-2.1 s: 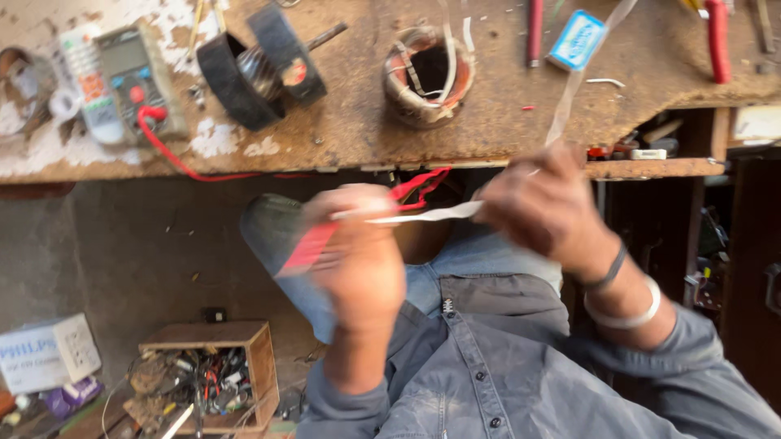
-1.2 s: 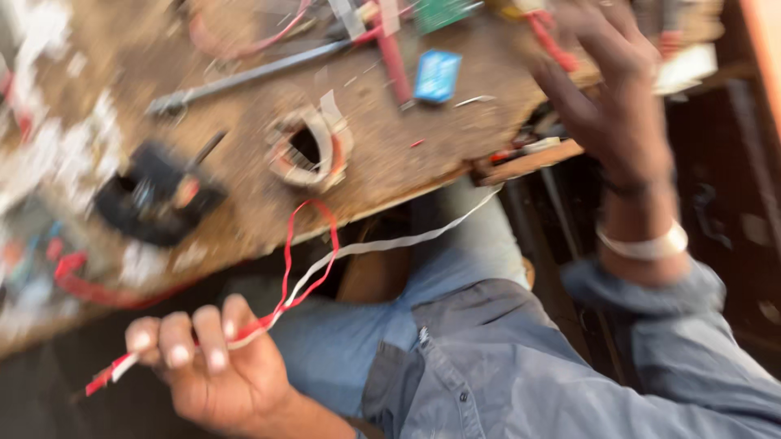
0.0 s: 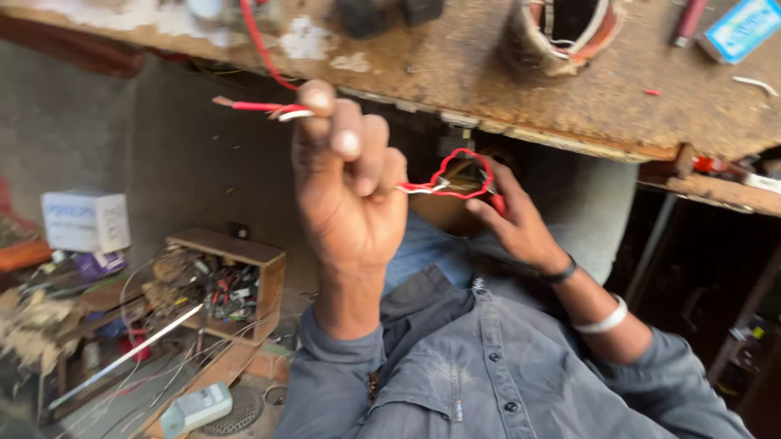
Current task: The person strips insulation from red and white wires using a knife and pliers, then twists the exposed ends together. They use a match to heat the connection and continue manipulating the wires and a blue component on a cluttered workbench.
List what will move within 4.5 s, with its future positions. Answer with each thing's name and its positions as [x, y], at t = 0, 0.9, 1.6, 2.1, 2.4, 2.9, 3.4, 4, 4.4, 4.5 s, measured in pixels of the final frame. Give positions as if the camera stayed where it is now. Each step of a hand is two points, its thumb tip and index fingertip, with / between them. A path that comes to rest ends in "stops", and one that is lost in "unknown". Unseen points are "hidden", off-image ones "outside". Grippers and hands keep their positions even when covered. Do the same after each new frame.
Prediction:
red and white wires: [409, 188] [374, 119] [507, 227] [516, 204] [503, 193] [494, 203] [493, 209] [490, 213] [496, 241] [497, 245]
red-handled cutting pliers: [495, 200] [507, 199] [650, 224] [648, 200] [649, 202] [563, 218] [561, 223] [548, 227] [571, 227] [570, 231]
left hand: [314, 129]/[327, 119] [378, 145]/[400, 131] [535, 225]/[516, 216] [527, 205]/[522, 203] [524, 207]/[519, 187] [535, 216]/[523, 210] [534, 222]/[519, 221] [529, 226]/[518, 218] [553, 237]/[541, 214] [553, 236]/[545, 219]
right hand: [471, 205]/[473, 165] [482, 207]/[483, 199] [554, 235]/[608, 198] [558, 205]/[611, 189] [558, 199]/[614, 180] [537, 204]/[531, 152] [519, 214]/[518, 167] [513, 210]/[511, 171] [515, 221]/[529, 176] [519, 218]/[529, 178]

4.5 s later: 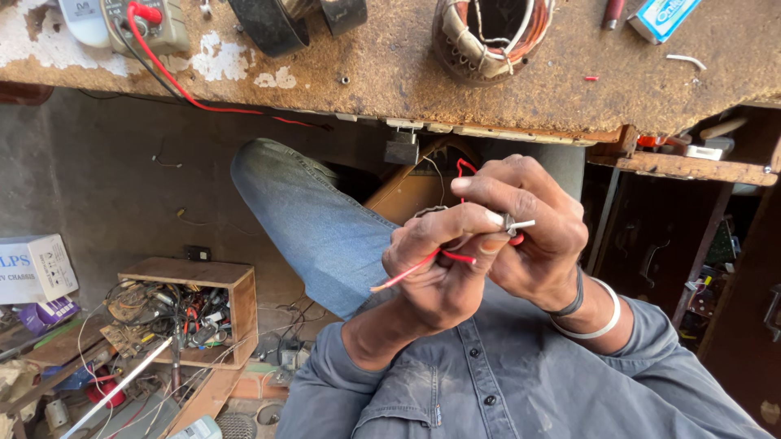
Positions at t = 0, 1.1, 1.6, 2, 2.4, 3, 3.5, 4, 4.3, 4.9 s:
red and white wires: [445, 254] [437, 203] [457, 214] [463, 205] [453, 229] [458, 239] [455, 236] [456, 236] [465, 238] [474, 230]
red-handled cutting pliers: [511, 232] hidden [712, 37] stops
left hand: [498, 237]/[488, 221] [487, 198]/[487, 198] [506, 200]/[502, 193] [479, 197]/[470, 196] [491, 216]/[474, 207] [495, 232]/[472, 225] [490, 234]/[471, 222] [495, 234]/[473, 219] [498, 238]/[482, 216] [490, 231]/[482, 203]

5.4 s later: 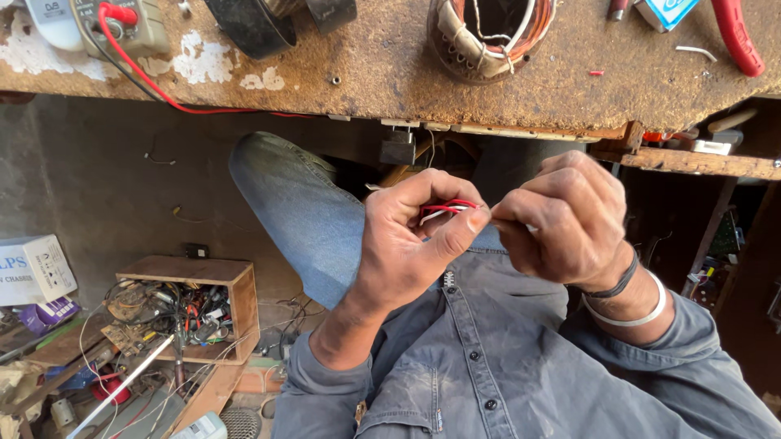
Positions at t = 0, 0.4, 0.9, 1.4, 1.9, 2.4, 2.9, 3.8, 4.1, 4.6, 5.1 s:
red and white wires: [449, 209] [487, 219] [439, 223] [457, 234] [450, 223] [450, 224] [446, 224] [436, 218] [448, 212] [439, 203] [455, 226]
left hand: [480, 215]/[476, 212] [487, 208]/[484, 199] [474, 221]/[466, 212] [483, 230]/[475, 210] [483, 221]/[481, 207] [480, 218]/[474, 204] [476, 217]/[472, 204] [467, 212]/[466, 199] [475, 213]/[478, 201] [468, 201]/[468, 190] [481, 207]/[473, 198]
right hand: [491, 198]/[511, 200] [513, 213]/[493, 228] [487, 211]/[527, 197] [502, 226]/[493, 219] [485, 210]/[526, 207] [486, 239]/[489, 219] [475, 218]/[492, 198] [498, 213]/[496, 202] [483, 205]/[507, 196] [478, 191]/[496, 185] [492, 189]/[490, 201]

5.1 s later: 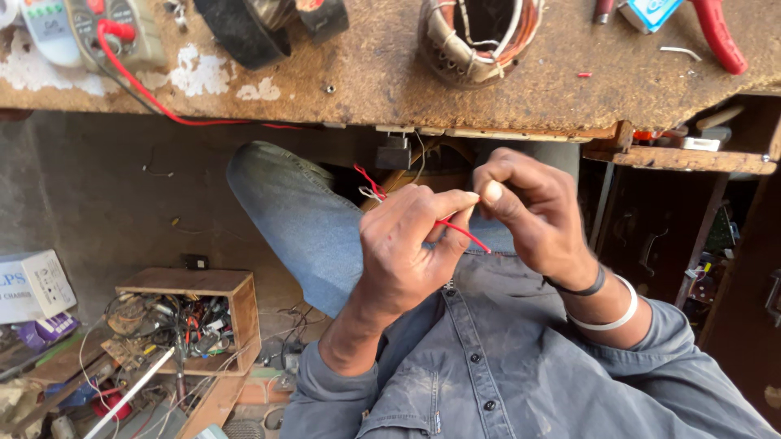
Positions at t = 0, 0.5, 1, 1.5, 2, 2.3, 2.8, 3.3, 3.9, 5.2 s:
red and white wires: [449, 224] [447, 230] [444, 236] [441, 213] [438, 229] [450, 231] [459, 227] [397, 199] [439, 270] [479, 223]
left hand: [474, 206]/[466, 196] [478, 216]/[471, 208] [484, 227]/[474, 220] [472, 194]/[464, 192] [469, 219]/[465, 216] [484, 224]/[483, 221] [477, 217]/[485, 210] [120, 198]/[179, 179] [359, 212]/[383, 192] [467, 213]/[461, 221]
right hand: [486, 188]/[484, 200] [520, 203]/[499, 192] [491, 211]/[500, 208] [512, 212]/[503, 198] [491, 220]/[496, 213] [500, 221]/[508, 218] [498, 222]/[498, 206] outside/[774, 154] [541, 242]/[551, 232] [557, 152]/[553, 155]

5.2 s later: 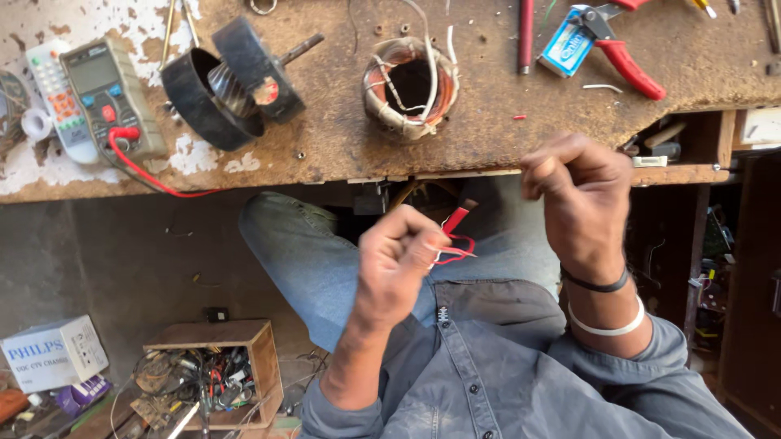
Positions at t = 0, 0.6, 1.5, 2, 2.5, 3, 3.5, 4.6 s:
red and white wires: [451, 244] [419, 263] [420, 258] [394, 226] [397, 233] [385, 216] [357, 230] [342, 267]
blue matchbox: [567, 43] [567, 43] [506, 203] [439, 244] [434, 240] [419, 247] [407, 243] [394, 249]
left hand: [438, 236]/[437, 244] [365, 212]/[376, 233] [390, 241]/[374, 233] [400, 255]/[403, 181] [424, 256]/[389, 185] [376, 237]/[405, 180] [365, 261]/[385, 222] [414, 265]/[381, 259]
right hand: [511, 173]/[508, 175] [579, 95]/[598, 56] [515, 236]/[503, 172] [446, 280]/[433, 237] [442, 263]/[451, 214] [433, 266]/[430, 252] [428, 262]/[438, 246] [425, 268]/[423, 252]

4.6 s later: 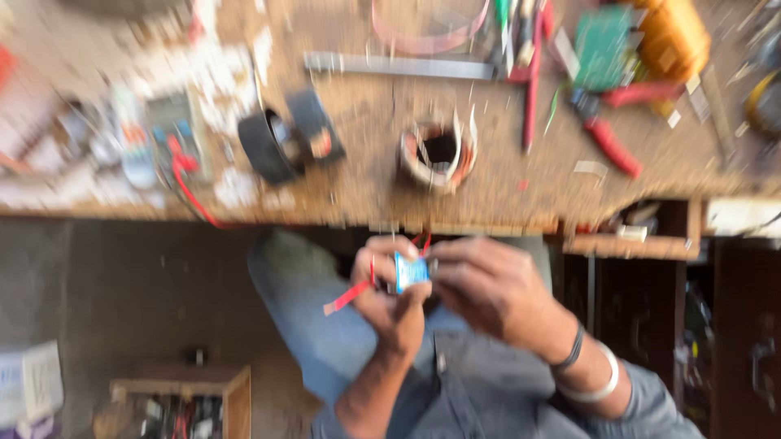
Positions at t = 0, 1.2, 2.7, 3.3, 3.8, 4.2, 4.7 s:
red and white wires: [364, 284] [381, 260] [408, 263] [403, 256] [365, 207] [369, 204] [371, 203]
blue matchbox: [412, 271] [422, 273] [451, 255] [429, 251] [388, 206] [392, 200] [394, 199]
matchstick: hidden [454, 291] [478, 251] [502, 227] [535, 167] [526, 155] [509, 161]
left hand: [430, 284]/[397, 283] [402, 283]/[416, 246] [473, 283]/[447, 229] [459, 263]/[423, 223] [415, 209]/[378, 185] [425, 204]/[378, 181] [427, 202]/[375, 184]
right hand: [438, 291]/[438, 274] [464, 293]/[466, 292] [488, 257]/[491, 252] [516, 225]/[513, 224] [552, 169]/[544, 168] [541, 155]/[538, 157] [525, 160]/[525, 155]

